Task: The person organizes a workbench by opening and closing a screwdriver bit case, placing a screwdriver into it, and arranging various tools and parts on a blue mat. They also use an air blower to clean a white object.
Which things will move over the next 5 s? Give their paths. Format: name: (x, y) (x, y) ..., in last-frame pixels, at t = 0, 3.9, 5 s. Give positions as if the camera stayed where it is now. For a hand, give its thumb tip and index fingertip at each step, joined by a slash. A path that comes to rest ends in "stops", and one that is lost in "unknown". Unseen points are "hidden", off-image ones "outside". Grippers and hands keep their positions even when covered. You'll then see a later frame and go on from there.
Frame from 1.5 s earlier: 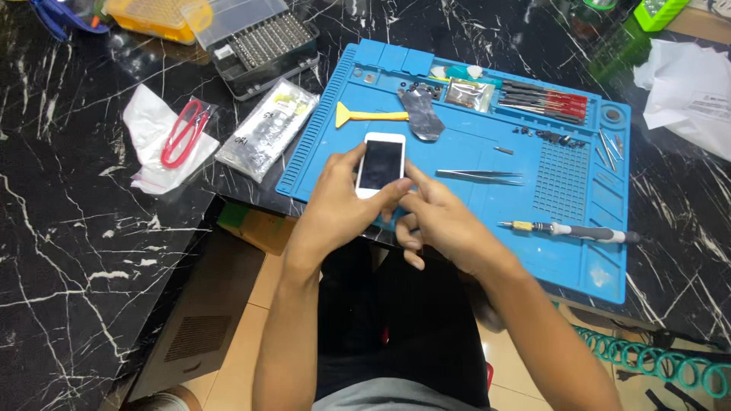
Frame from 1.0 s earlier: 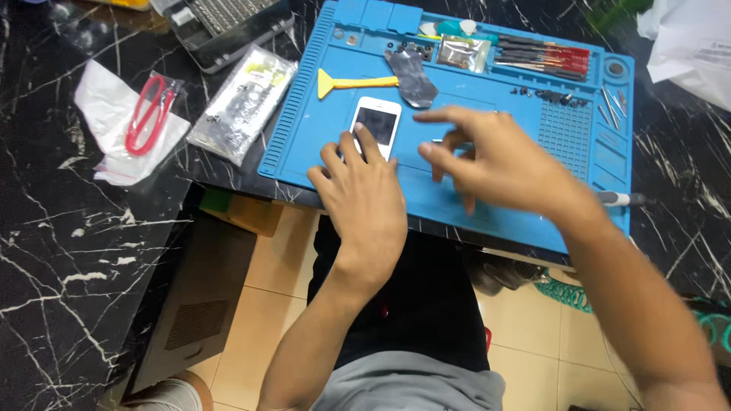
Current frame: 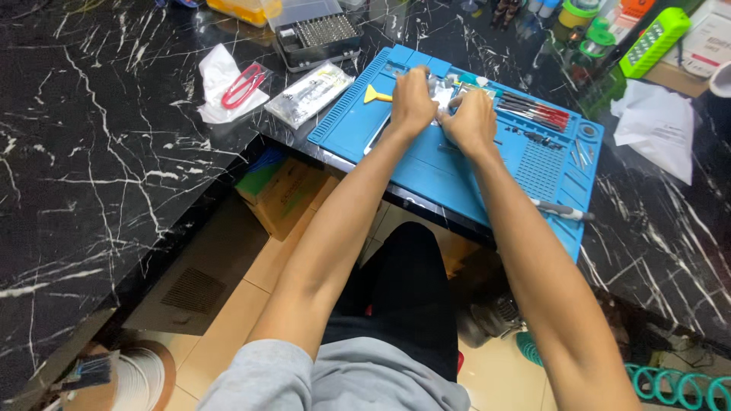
left hand: (437, 105)/(427, 71) outside (433, 132)/(438, 115)
right hand: (439, 112)/(449, 111) outside (454, 144)/(466, 144)

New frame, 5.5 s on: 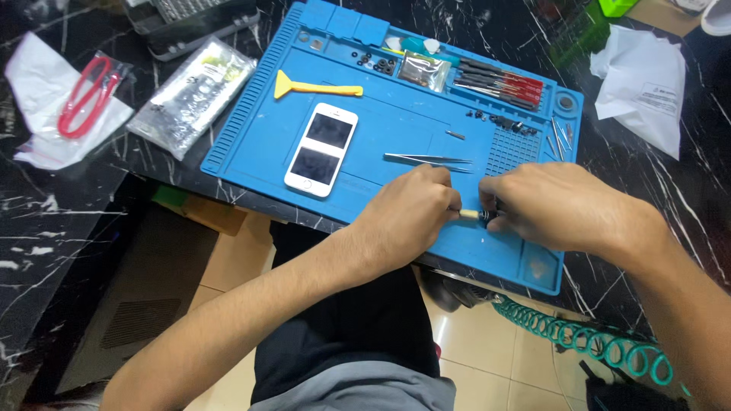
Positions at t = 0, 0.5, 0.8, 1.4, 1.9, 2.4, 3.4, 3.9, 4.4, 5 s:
grey and black precision screwdriver: (489, 216) (351, 64) (221, 41) outside outside outside outside outside outside outside
small metal screwdriver bit: (387, 150) (300, 56) (173, 40) hidden hidden hidden hidden hidden hidden hidden
left hand: (454, 209)/(455, 210) (302, 59)/(302, 50) (193, 45)/(180, 33) outside outside outside outside outside outside (279, 29)/(277, 15)
right hand: (499, 228)/(501, 219) (367, 73)/(356, 61) (248, 55)/(234, 53) outside/(270, 9) outside outside outside outside outside outside

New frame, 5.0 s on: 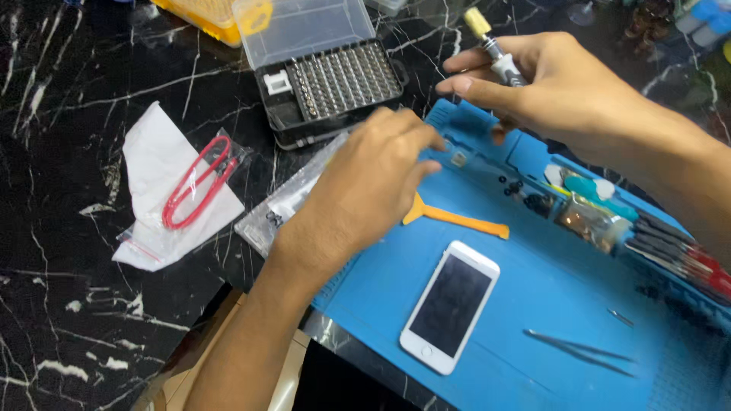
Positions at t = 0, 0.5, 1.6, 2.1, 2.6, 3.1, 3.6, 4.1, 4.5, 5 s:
grey and black precision screwdriver: (507, 69) (706, 283) (650, 243) (446, 45) (403, 1) outside (406, 2) (413, 47) (421, 36) (428, 35)
black screwdriver bit case with clear lids: (331, 87) (331, 87) (331, 87) (331, 87) (331, 87) (326, 82) (328, 84) (330, 83) (335, 74) (348, 64)
small metal screwdriver bit: (620, 317) (620, 317) (404, 155) (289, 110) (288, 114) (288, 114) (288, 114) hidden hidden hidden
left hand: (439, 167)/(440, 147) (588, 342)/(587, 334) (389, 162)/(405, 157) (249, 119)/(282, 98) (250, 81)/(237, 31) (260, 97)/(223, 44) (267, 101)/(217, 37) (298, 94)/(239, 56) (295, 86)/(268, 67) (286, 108)/(280, 50)
right hand: (453, 86)/(446, 68) (649, 297)/(630, 260) (591, 258)/(564, 219) (411, 70)/(417, 50) (375, 13)/(366, 8) outside/(364, 18) outside (371, 82)/(391, 23) (370, 81)/(390, 51) (397, 87)/(408, 33)

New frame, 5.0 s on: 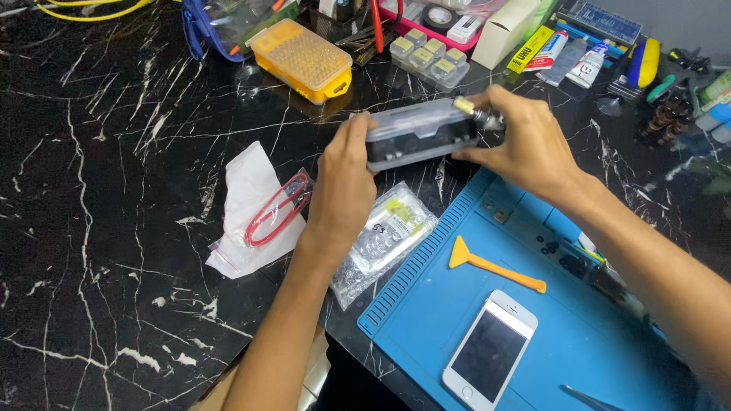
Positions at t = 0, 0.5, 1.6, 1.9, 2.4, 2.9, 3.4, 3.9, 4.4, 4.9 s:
grey and black precision screwdriver: (489, 119) (455, 157) (429, 53) (423, 92) (411, 121) stops
black screwdriver bit case with clear lids: (420, 134) (410, 140) (414, 146) (412, 146) (419, 146) (422, 146) (420, 147) (419, 150) (420, 144) (419, 143)
left hand: (366, 161)/(373, 119) (397, 181)/(359, 105) (397, 178)/(353, 109) (406, 180)/(354, 106) (418, 172)/(394, 116) (417, 176)/(393, 118) (415, 177)/(392, 119) (415, 177)/(391, 120) (417, 175)/(366, 100) (418, 176)/(340, 97)
right hand: (457, 155)/(472, 115) (436, 176)/(440, 143) (418, 83)/(424, 18) (430, 106)/(427, 79) (414, 118)/(421, 110) (452, 112)/(450, 106) (452, 115)/(447, 110) (454, 118)/(448, 117) (450, 91)/(451, 96) (468, 55)/(453, 70)

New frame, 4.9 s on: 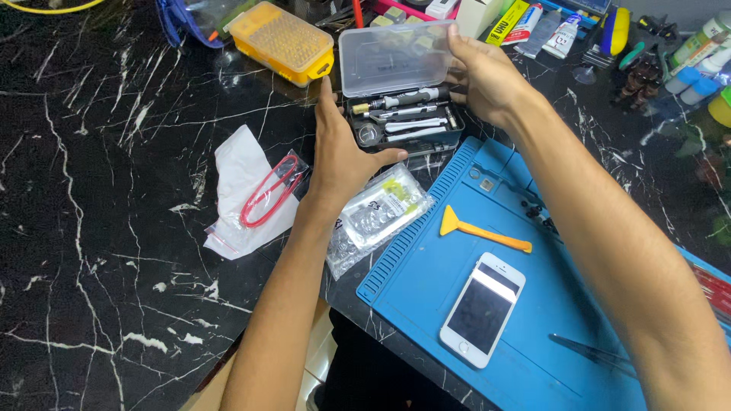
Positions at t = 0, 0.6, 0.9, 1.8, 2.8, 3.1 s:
left hand: (406, 152)/(325, 76) (405, 154)/(352, 89) (403, 159)/(347, 80) (397, 159)/(338, 63) (394, 157)/(359, 112) (394, 157)/(359, 115)
right hand: (447, 28)/(433, 45) (436, 98)/(432, 84) (438, 94)/(437, 89) (471, 56)/(467, 25) (427, 112)/(419, 95) (425, 117)/(421, 101)

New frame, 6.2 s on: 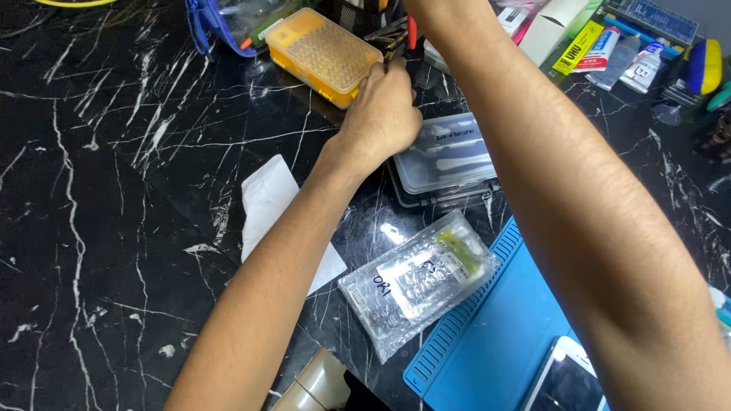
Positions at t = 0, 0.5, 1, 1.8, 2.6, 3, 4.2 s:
black screwdriver bit case with clear lids: (445, 158) (445, 158) (445, 158) (445, 158) (445, 158) (445, 158) (461, 152)
yellow plastic pry tool: hidden outside outside outside (381, 7) hidden hidden
metal tweezers: outside outside outside outside outside outside (437, 116)
left hand: (401, 109)/(408, 83) (392, 110)/(401, 86) (400, 112)/(398, 71) (414, 102)/(410, 79) (408, 108)/(405, 96) (606, 329)/(577, 268) (396, 140)/(396, 141)

